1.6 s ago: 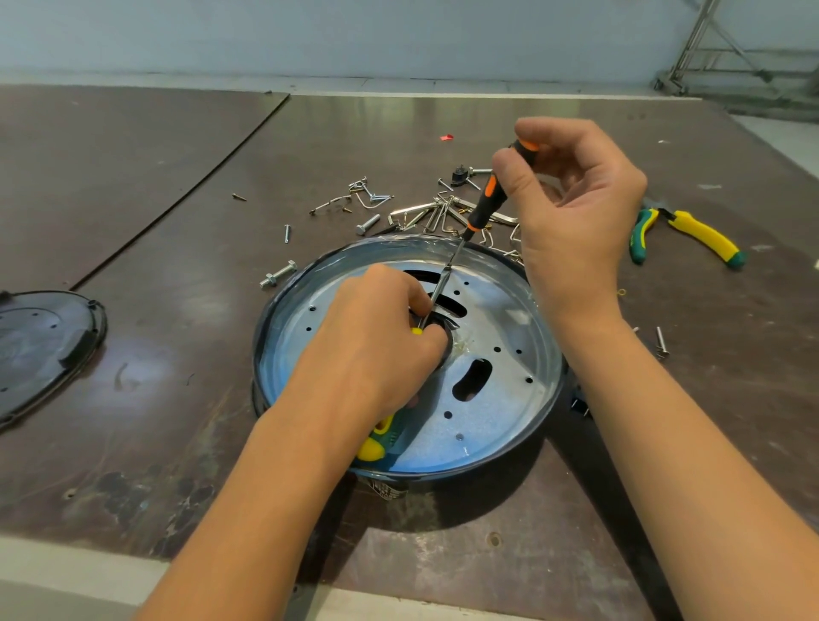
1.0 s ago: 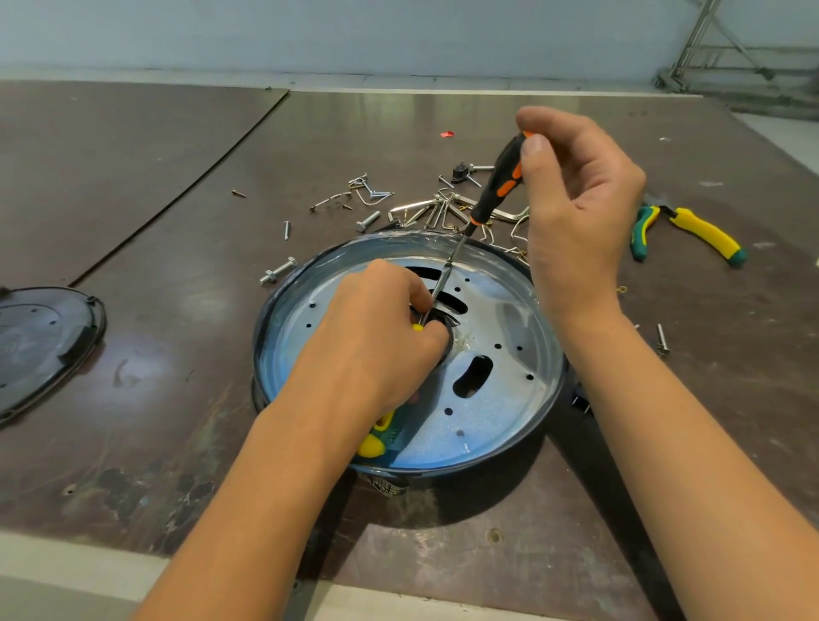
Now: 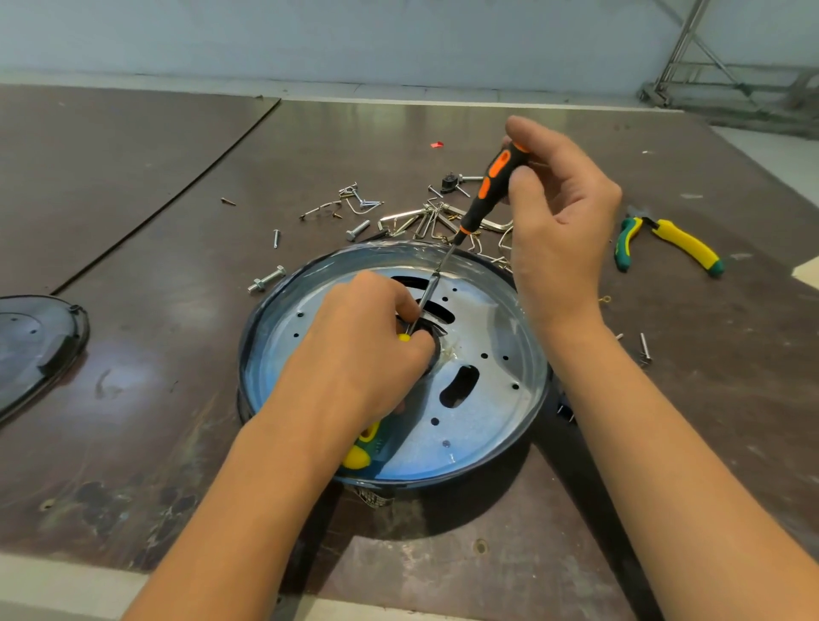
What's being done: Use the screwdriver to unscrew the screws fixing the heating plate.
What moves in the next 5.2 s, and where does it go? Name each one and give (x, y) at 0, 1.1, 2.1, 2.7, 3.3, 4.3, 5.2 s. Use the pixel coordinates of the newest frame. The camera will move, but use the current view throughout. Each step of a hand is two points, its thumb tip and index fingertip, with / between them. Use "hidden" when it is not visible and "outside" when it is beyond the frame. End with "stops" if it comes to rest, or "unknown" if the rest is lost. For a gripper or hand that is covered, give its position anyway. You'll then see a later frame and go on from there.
black and orange screwdriver: (486, 196) (480, 198) (483, 203) (485, 210) (477, 205) (479, 219) (476, 204)
right hand: (518, 172)/(514, 131) (512, 169)/(515, 134) (513, 165)/(519, 137) (495, 178)/(534, 153) (491, 168)/(516, 146) (472, 172)/(514, 161) (494, 179)/(503, 139)

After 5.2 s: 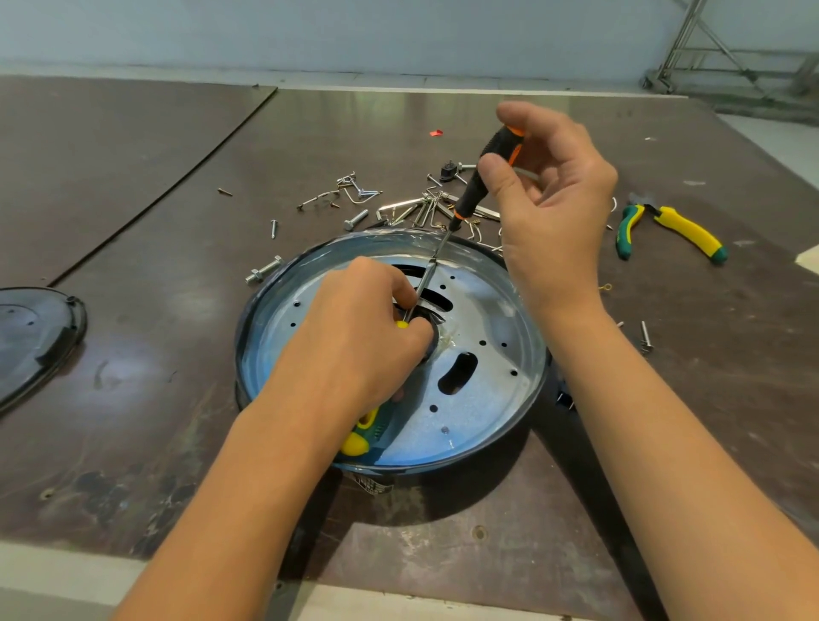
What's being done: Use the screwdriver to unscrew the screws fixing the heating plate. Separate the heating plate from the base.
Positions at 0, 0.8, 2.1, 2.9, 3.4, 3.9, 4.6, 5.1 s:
black and orange screwdriver: (475, 190) (565, 156) (461, 227) (601, 289) (607, 419) (634, 379) (459, 406) (479, 420)
green and yellow screwdriver: (365, 424) (368, 421) (382, 415) (206, 369) (218, 375) (226, 380) stops
round blue metal heating plate: (392, 350) (392, 350) (392, 350) (392, 350) (399, 340) (432, 281) (172, 268) (191, 271)
black plastic base ring: (383, 481) (383, 481) (383, 481) (383, 481) (383, 481) (383, 481) (383, 481) (385, 361)
left hand: (424, 315)/(422, 304) (418, 317)/(419, 313) (417, 314)/(407, 316) (259, 248)/(247, 228) (243, 314)/(258, 302) (233, 217)/(297, 256) (101, 290)/(76, 291) (144, 310)/(59, 308)
right hand: (493, 164)/(502, 122) (601, 115)/(622, 64) (446, 238)/(446, 237) (545, 278)/(551, 285) (529, 341)/(509, 312) (573, 286)/(541, 272) (386, 485)/(378, 413) (418, 466)/(387, 432)

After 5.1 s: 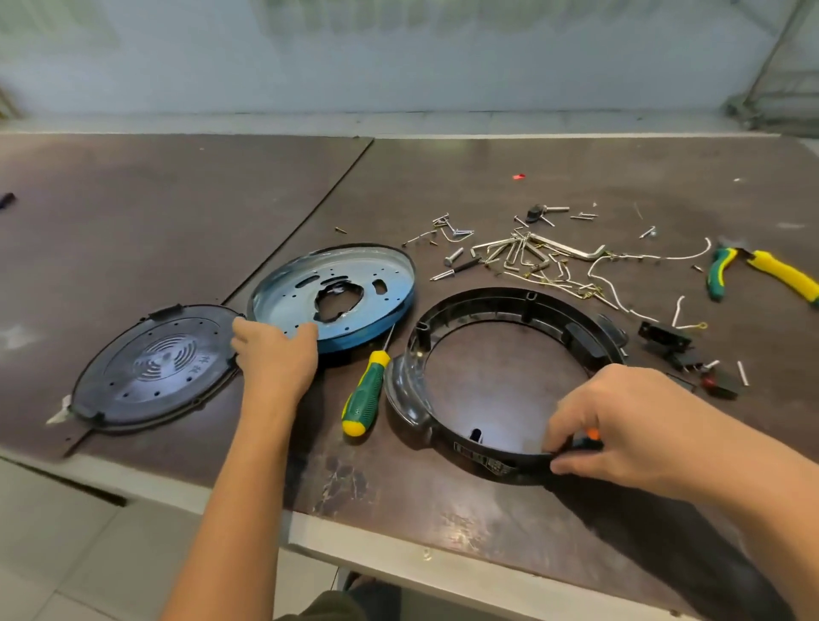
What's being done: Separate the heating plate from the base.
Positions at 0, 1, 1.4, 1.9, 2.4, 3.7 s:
black and orange screwdriver: (594, 435) (728, 339) (792, 325) outside outside (711, 393)
black plastic base ring: (508, 380) (567, 276) (631, 243) (662, 248) (709, 248) (539, 371)
left hand: (305, 328)/(246, 323) (433, 308)/(434, 266) (496, 444)/(494, 421) (534, 322)/(533, 324) (527, 291)/(532, 296) (439, 350)/(421, 315)
right hand: (539, 469)/(512, 439) (641, 342)/(636, 324) (703, 310)/(694, 289) (719, 319)/(723, 300) (760, 325)/(783, 313) (652, 375)/(653, 350)

